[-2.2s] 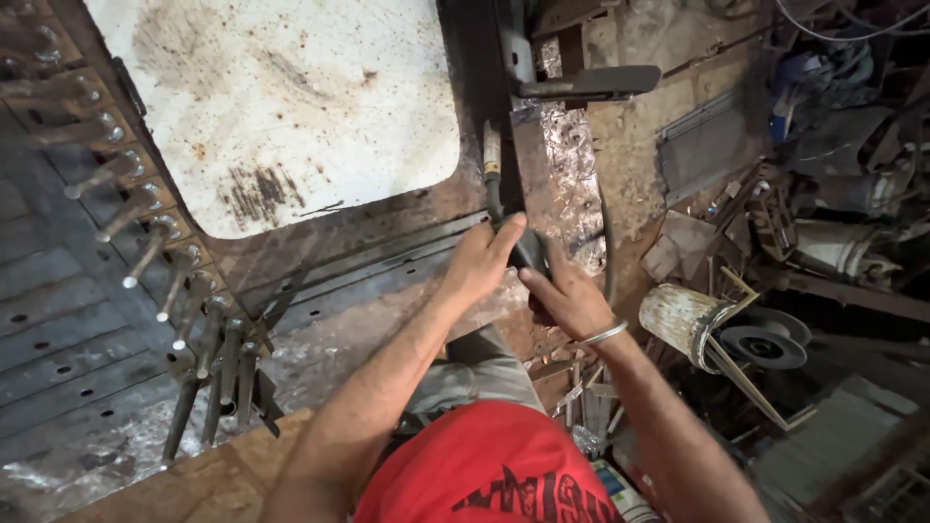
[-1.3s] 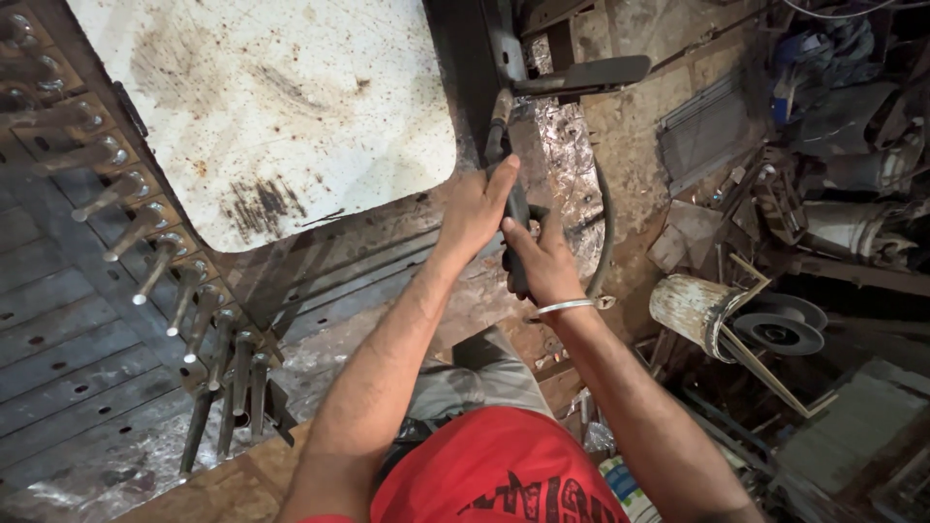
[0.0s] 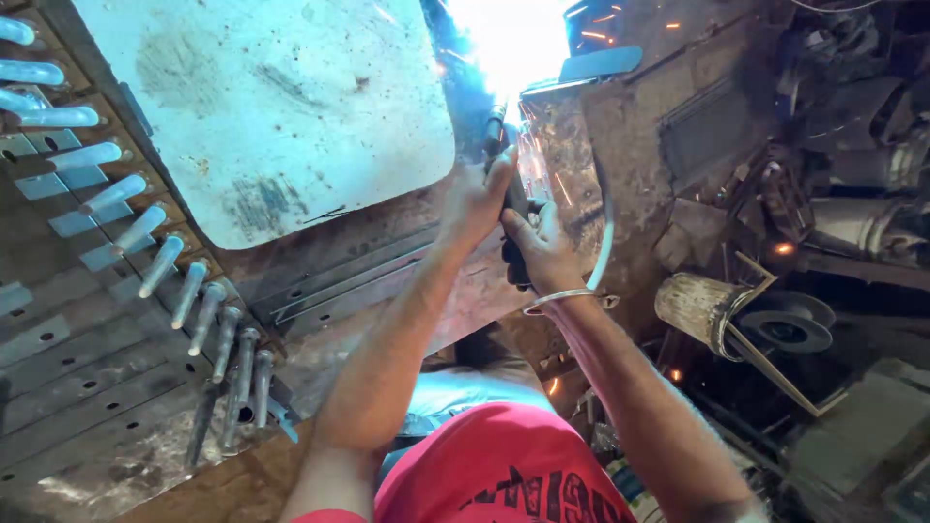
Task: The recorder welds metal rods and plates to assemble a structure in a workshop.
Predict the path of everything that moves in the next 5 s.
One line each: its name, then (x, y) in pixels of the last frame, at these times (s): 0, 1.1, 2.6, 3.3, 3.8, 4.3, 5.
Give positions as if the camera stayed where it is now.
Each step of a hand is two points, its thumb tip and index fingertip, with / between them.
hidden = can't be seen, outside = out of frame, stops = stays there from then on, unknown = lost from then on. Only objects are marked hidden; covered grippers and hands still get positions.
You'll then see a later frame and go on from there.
black MIG welding torch: (510, 186) (539, 181) (574, 164) (588, 164) stops
left hand: (511, 155)/(506, 174) (535, 165)/(542, 189) (559, 144)/(558, 151) (572, 151)/(576, 147) (575, 149)/(579, 154) (577, 147)/(584, 162) (570, 151)/(571, 147)
right hand: (506, 212)/(516, 209) (550, 218)/(555, 203) (597, 190)/(595, 171) (610, 188)/(606, 166) stops

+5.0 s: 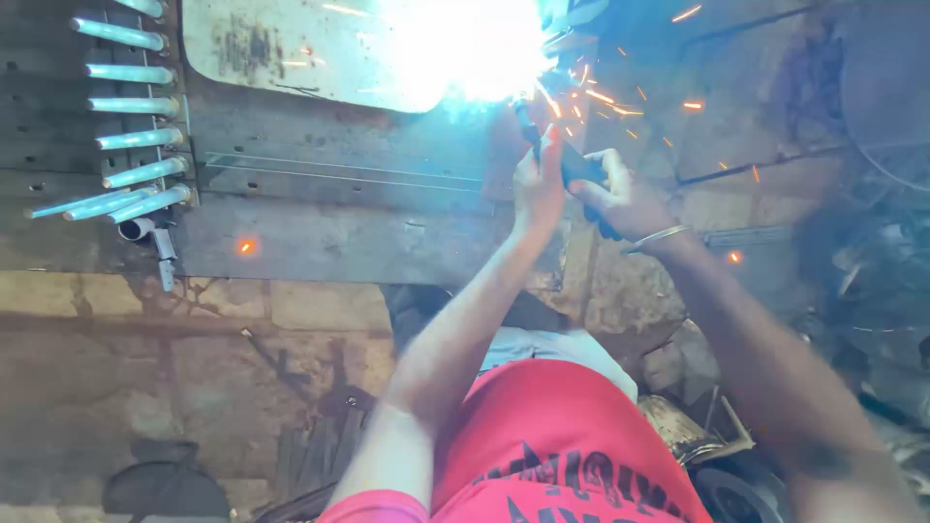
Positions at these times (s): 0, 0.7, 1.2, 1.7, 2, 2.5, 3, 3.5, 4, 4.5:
black MIG welding torch: (565, 158) (568, 159) (568, 157) (571, 155) (572, 156) (579, 168) (585, 157) (592, 147) stops
left hand: (551, 138)/(562, 147) (558, 136)/(570, 152) (560, 139)/(568, 148) (562, 135)/(578, 160) (561, 135)/(576, 165) (597, 164)/(596, 188) (610, 170)/(585, 191) (608, 153)/(597, 177) stops
right hand: (574, 187)/(585, 166) (578, 188)/(589, 172) (579, 187)/(590, 170) (580, 186)/(591, 171) (580, 187)/(591, 171) (595, 215)/(607, 181) (600, 190)/(604, 180) (604, 171)/(607, 181) stops

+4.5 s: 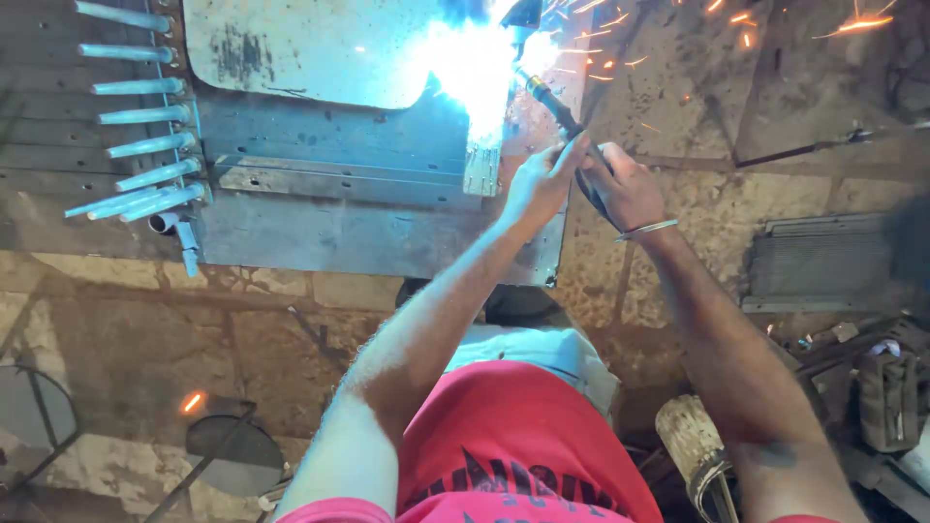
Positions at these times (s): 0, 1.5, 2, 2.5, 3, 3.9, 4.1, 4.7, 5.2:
black MIG welding torch: (574, 134) (663, 101) outside outside (667, 28) outside outside outside outside
left hand: (584, 141)/(585, 166) (573, 159)/(566, 156) (451, 267)/(467, 264) (592, 178)/(595, 169) (687, 198)/(674, 180) outside/(631, 41) outside/(603, 32) outside/(581, 24) outside/(590, 16)
right hand: (585, 167)/(593, 166) (677, 131)/(653, 131) outside outside outside outside outside outside outside

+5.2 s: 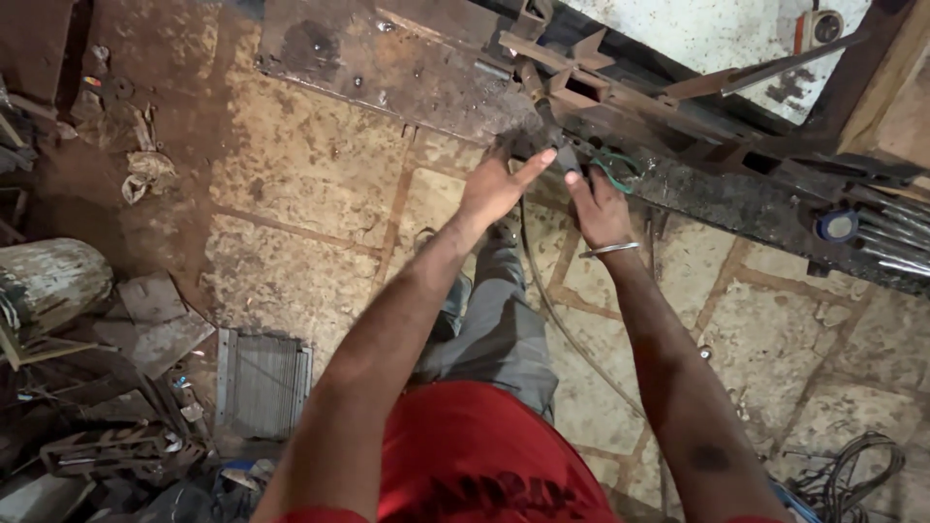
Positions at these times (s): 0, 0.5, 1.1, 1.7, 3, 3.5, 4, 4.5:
right hand: (571, 172)/(581, 170) (570, 173)/(571, 172) (568, 173)/(568, 175) (569, 173)/(572, 181) (563, 177)/(574, 182) (575, 169)/(577, 187) (571, 174)/(577, 191) (570, 179)/(571, 193)

